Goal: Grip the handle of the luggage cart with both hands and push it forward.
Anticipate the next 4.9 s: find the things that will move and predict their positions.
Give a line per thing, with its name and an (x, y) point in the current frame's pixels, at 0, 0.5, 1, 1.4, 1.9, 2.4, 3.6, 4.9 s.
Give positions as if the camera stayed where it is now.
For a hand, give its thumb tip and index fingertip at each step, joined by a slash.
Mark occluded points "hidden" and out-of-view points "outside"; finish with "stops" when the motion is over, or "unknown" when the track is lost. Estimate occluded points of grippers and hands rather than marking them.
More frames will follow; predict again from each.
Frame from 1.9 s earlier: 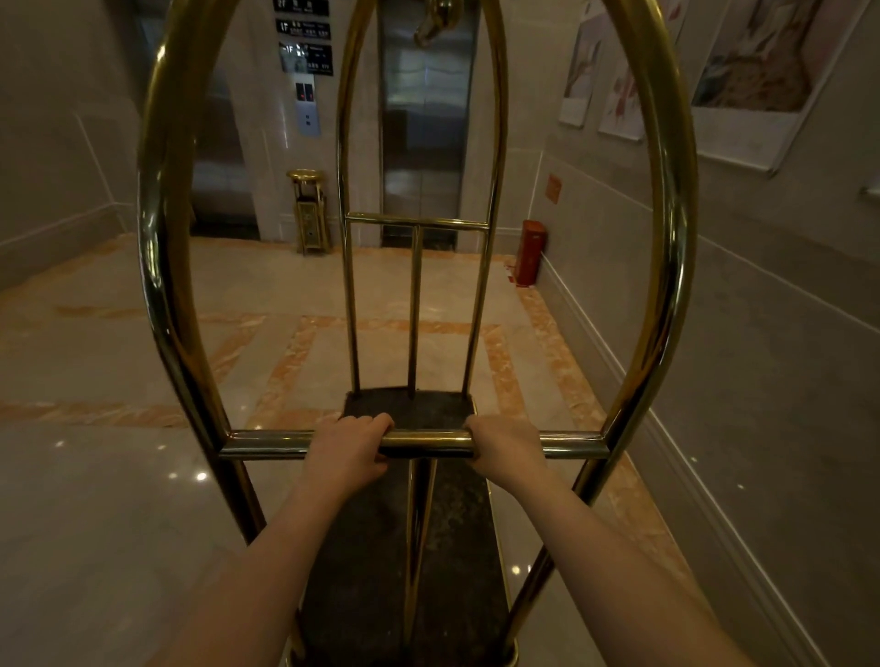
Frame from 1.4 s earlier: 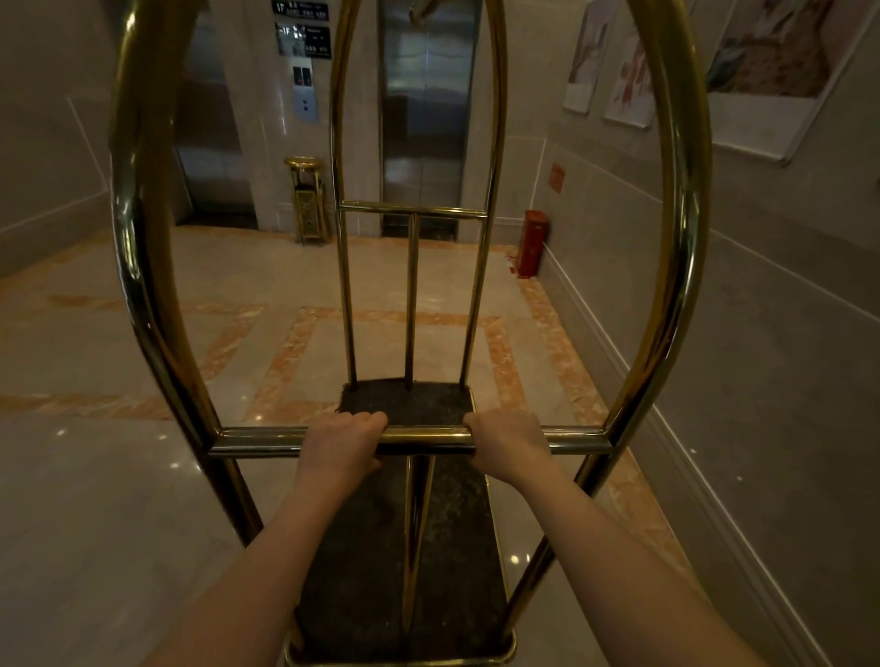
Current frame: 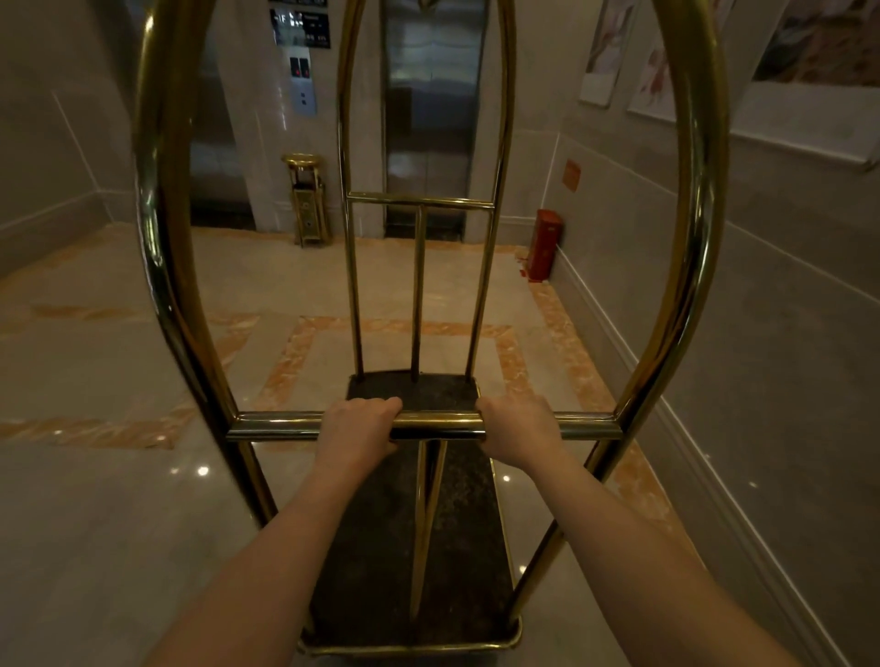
brass luggage cart: (429, 425) (428, 374) (428, 323) (430, 300) (430, 274) (432, 252) (434, 212) (432, 185)
left hand: (397, 436)/(398, 419) (401, 382)/(400, 366) (404, 334)/(402, 320) (403, 313)/(402, 299) (408, 282)/(407, 270) (413, 257)/(411, 247) (418, 216)/(418, 208) (422, 186)/(421, 180)
right hand: (479, 429)/(478, 414) (469, 377)/(471, 366) (461, 328)/(464, 319) (458, 303)/(462, 296) (455, 276)/(459, 271) (454, 254)/(457, 249) (451, 212)/(454, 209) (446, 185)/(448, 182)

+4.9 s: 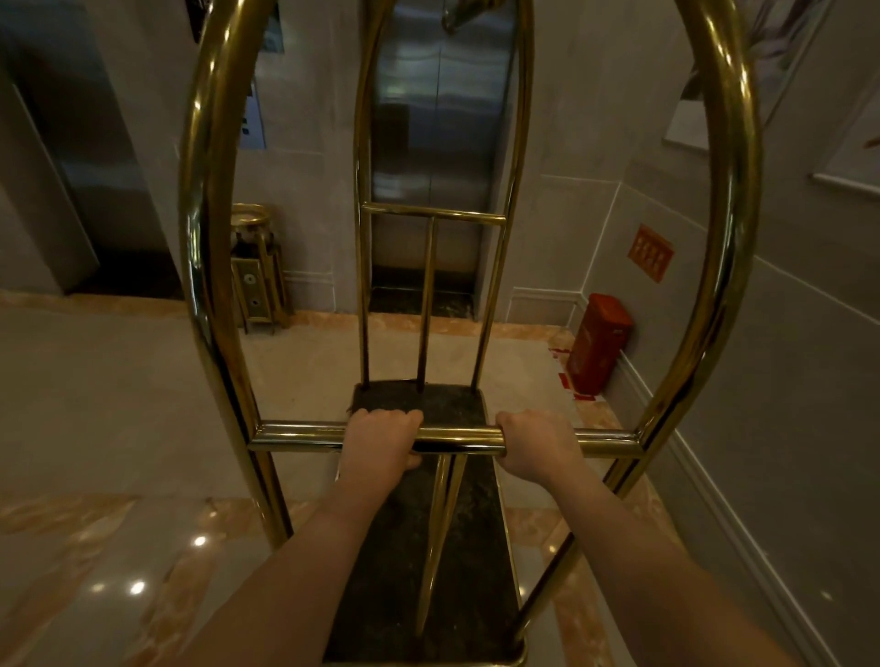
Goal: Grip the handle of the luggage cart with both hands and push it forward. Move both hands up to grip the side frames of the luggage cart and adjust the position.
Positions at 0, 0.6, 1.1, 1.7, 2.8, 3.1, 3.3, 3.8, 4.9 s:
brass luggage cart: (450, 439) (446, 356) (442, 318) (437, 278) (433, 238) (432, 232) (432, 230) (431, 229) (432, 223)
left hand: (418, 446)/(416, 425) (419, 360)/(419, 346) (418, 326)/(418, 313) (418, 284)/(417, 272) (416, 244)/(415, 233) (415, 239)/(415, 229) (416, 237)/(415, 227) (416, 233)/(415, 225) (415, 206)/(414, 197)
right hand: (492, 440)/(495, 425) (478, 358)/(481, 347) (470, 321)/(471, 311) (461, 280)/(462, 273) (452, 237)/(454, 233) (451, 231)/(453, 227) (451, 229)/(452, 225) (450, 230)/(452, 227) (458, 233)/(457, 222)

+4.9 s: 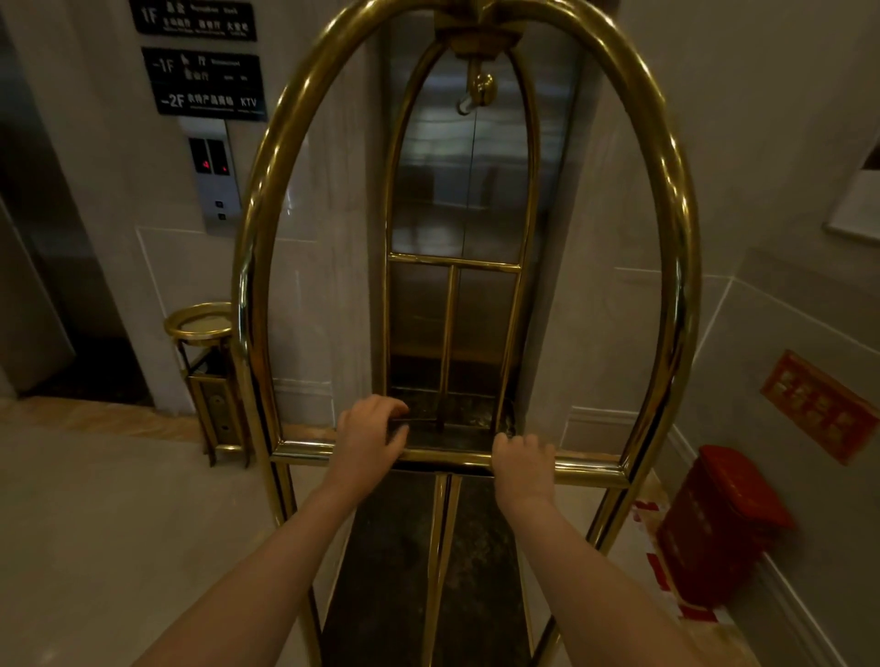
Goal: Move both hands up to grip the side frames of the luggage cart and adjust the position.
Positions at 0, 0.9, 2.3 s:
left hand: (409, 432)/(407, 410) (269, 355)/(226, 302) (269, 355)/(230, 304)
right hand: (504, 475)/(502, 446) (482, 476)/(490, 452) (646, 366)/(669, 350)

